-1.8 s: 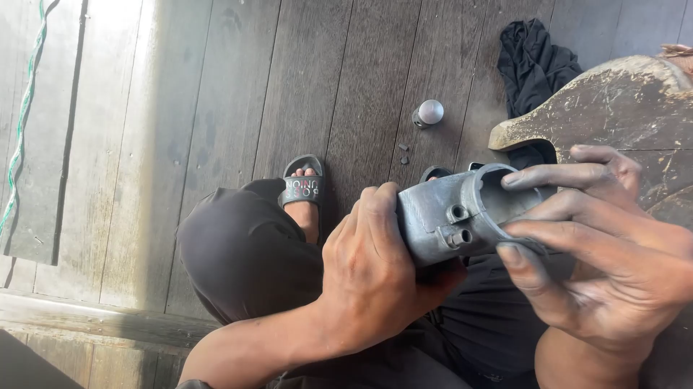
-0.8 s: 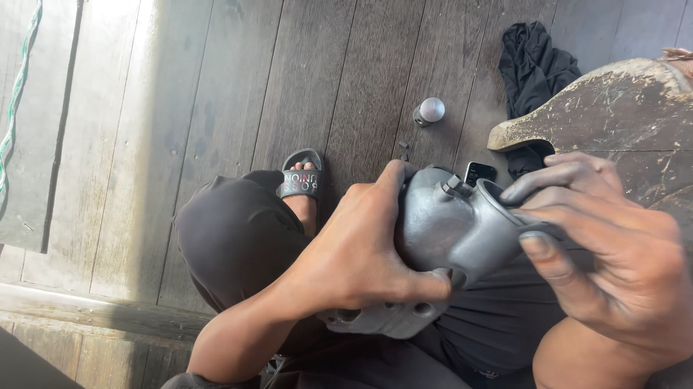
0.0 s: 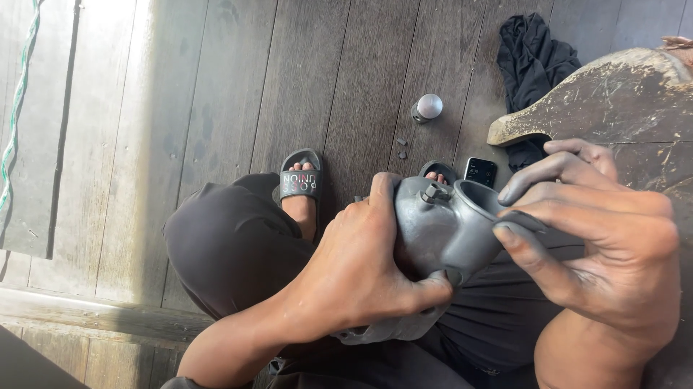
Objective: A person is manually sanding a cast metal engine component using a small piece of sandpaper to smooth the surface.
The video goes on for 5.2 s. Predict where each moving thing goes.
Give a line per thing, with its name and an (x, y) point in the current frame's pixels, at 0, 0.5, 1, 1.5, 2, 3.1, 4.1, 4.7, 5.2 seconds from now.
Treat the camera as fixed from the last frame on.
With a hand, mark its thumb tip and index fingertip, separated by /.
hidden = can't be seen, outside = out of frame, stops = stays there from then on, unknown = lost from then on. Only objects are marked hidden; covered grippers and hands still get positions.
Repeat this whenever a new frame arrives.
cast metal engine housing: (428, 243) (421, 207) (399, 199) (421, 212) (471, 270) (467, 289) (477, 283) (473, 260) (450, 208)
small dark piece of sandpaper: (522, 221) (486, 189) (493, 171) (655, 150) (655, 228) (591, 259) (547, 250) (555, 218) (549, 218)
left hand: (441, 281)/(402, 202) (430, 236)/(393, 164) (415, 201)/(423, 174) (459, 228)/(466, 204) (467, 262)/(493, 239) (440, 324)/(485, 218) (451, 320)/(481, 211) (455, 306)/(463, 185) (458, 241)/(433, 163)
right hand: (496, 237)/(506, 234) (465, 194)/(476, 203) (477, 177)/(490, 214) (638, 158)/(586, 148) (650, 236)/(580, 166) (556, 260)/(555, 260) (563, 281)/(597, 254) (559, 231)/(560, 188) (552, 212)/(575, 206)

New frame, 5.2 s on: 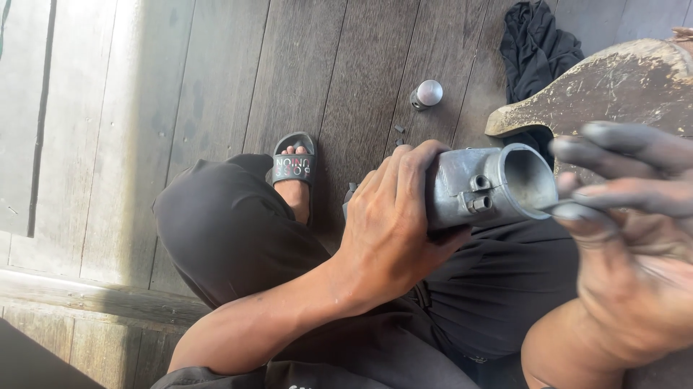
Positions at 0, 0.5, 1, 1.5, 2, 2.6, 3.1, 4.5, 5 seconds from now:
cast metal engine housing: (455, 192) (433, 175) (427, 169) (427, 171) (420, 182) (420, 181) (433, 185) stops
small dark piece of sandpaper: (558, 205) (501, 192) (497, 187) (495, 192) (484, 200) (483, 190) (519, 183) (544, 152) (533, 156)
left hand: (461, 228)/(440, 144) (439, 208)/(417, 133) (443, 202)/(434, 160) (445, 211)/(438, 167) (430, 226)/(433, 172) (439, 215)/(431, 172) (433, 229)/(429, 164) (446, 223)/(443, 182) (445, 224)/(431, 171)
right hand: (561, 199)/(586, 192) (490, 193)/(533, 190) (506, 206)/(525, 187) (513, 195)/(503, 185) (500, 205)/(505, 193) (498, 194)/(500, 178) (525, 194)/(543, 175) (551, 161)/(566, 145) (539, 167)/(547, 156)

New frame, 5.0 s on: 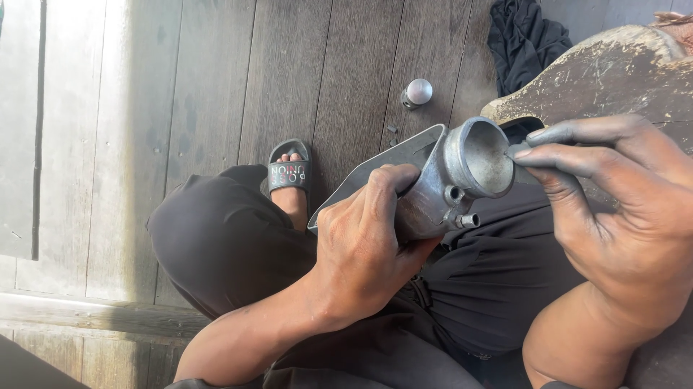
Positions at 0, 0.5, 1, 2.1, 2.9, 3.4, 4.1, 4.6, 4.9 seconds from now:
cast metal engine housing: (420, 184) (419, 186) (418, 186) (434, 213) (428, 208) (425, 174) (467, 285) (433, 222) (426, 192)
small dark piece of sandpaper: (518, 151) (517, 152) (527, 148) (506, 203) (534, 253) (497, 226) (566, 249) (502, 227) (492, 200)
left hand: (435, 225)/(414, 173) (432, 227)/(416, 174) (432, 226)/(416, 173) (470, 246)/(421, 190) (461, 247)/(410, 144) (458, 223)/(410, 110) (492, 324)/(486, 223) (441, 270)/(418, 140) (440, 245)/(404, 120)
right hand: (525, 163)/(532, 151) (530, 160)/(525, 152) (540, 144)/(545, 137) (516, 225)/(516, 207) (507, 280)/(528, 257) (464, 249)/(502, 236) (543, 327)/(577, 278) (511, 279)/(514, 241) (490, 256)/(524, 208)

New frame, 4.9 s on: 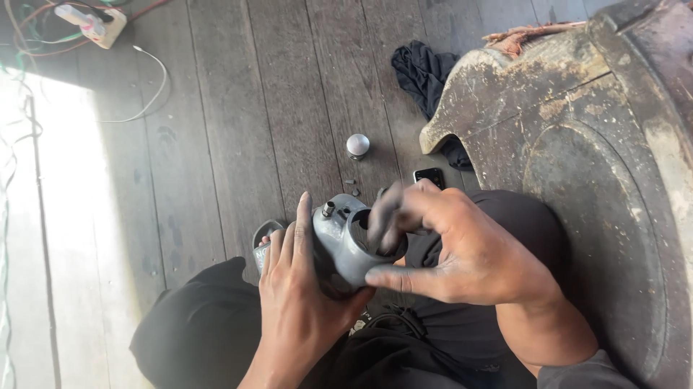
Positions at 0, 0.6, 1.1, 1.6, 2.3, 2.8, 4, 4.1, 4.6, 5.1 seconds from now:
cast metal engine housing: (341, 246) (319, 214) (311, 214) (308, 210) (348, 249) (370, 325) (386, 312) (387, 311) (394, 308) (387, 314)
small dark piece of sandpaper: (371, 241) (346, 207) (334, 190) (339, 201) hidden hidden (393, 256) (407, 246) (402, 220) (397, 230)
left hand: (374, 284)/(300, 200) (341, 241)/(268, 186) (329, 231)/(271, 186) (336, 235)/(260, 180) (378, 290)/(325, 204) (372, 359)/(397, 284) (355, 299)/(392, 287) (349, 298)/(386, 273) (351, 302)/(385, 269) (354, 310)/(384, 286)
right hand: (375, 288)/(378, 244) (366, 239)/(371, 178) (356, 218)/(351, 155) (340, 245)/(354, 190) (368, 291)/(415, 252) (418, 361)/(449, 283) (397, 281)/(401, 245) (414, 273)/(426, 242) (407, 244)/(402, 204) (389, 255)/(388, 239)

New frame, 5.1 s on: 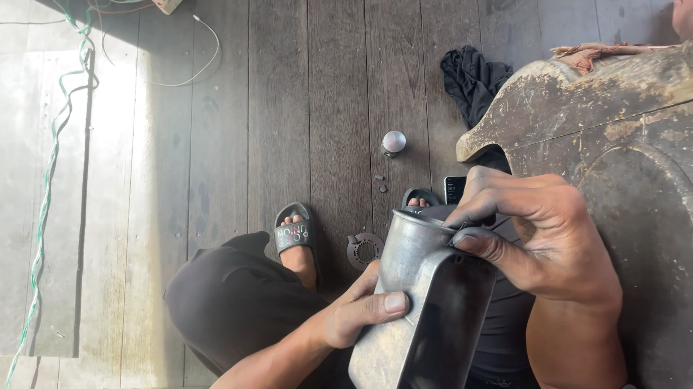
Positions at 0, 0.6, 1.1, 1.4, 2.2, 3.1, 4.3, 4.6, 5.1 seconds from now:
cast metal engine housing: (424, 313) (425, 307) (411, 311) (414, 310) (403, 307) (418, 318) (424, 309) (411, 309) (415, 316)
small dark piece of sandpaper: (463, 230) (457, 222) (451, 239) (442, 242) (439, 242) (448, 265) (419, 223) (439, 245) (450, 265)
left hand: (394, 304)/(420, 286) (402, 299)/(429, 282) (402, 298)/(413, 277) (407, 298)/(420, 298) (405, 308)/(414, 302) (386, 317)/(416, 276) (448, 311)/(446, 282) (417, 300)/(422, 288) (375, 309)/(424, 274)
right hand: (451, 254)/(452, 237) (445, 242)/(448, 242) (434, 261)/(447, 252) (433, 264)/(437, 252) (422, 269)/(433, 256) (444, 286)/(432, 265) (416, 250)/(469, 257) (433, 265)/(434, 253) (448, 286)/(439, 273)

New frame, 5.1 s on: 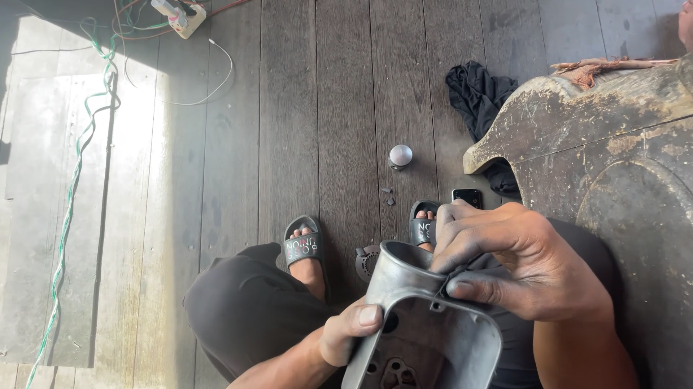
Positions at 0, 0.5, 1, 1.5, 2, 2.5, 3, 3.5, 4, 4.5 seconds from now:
small dark piece of sandpaper: (452, 280) (451, 281) (454, 278) (458, 289) (458, 292) (453, 283) (420, 237) (456, 259) (439, 251) (423, 249)
left hand: (380, 322)/(429, 287) (378, 309)/(383, 325) (392, 321)/(419, 288) (399, 339)/(404, 345) (404, 347)/(401, 358) (411, 347)/(418, 342) (420, 302)/(425, 313) (396, 306)/(423, 308) (411, 314)/(410, 320) (430, 316)/(432, 316)
right hand: (449, 300)/(441, 288) (443, 304)/(442, 295) (442, 300)/(444, 286) (447, 310)/(452, 303) (448, 313)/(456, 310) (440, 301)/(454, 301) (422, 257)/(438, 265) (449, 281)/(440, 271) (426, 271)/(431, 263) (422, 263)/(445, 276)

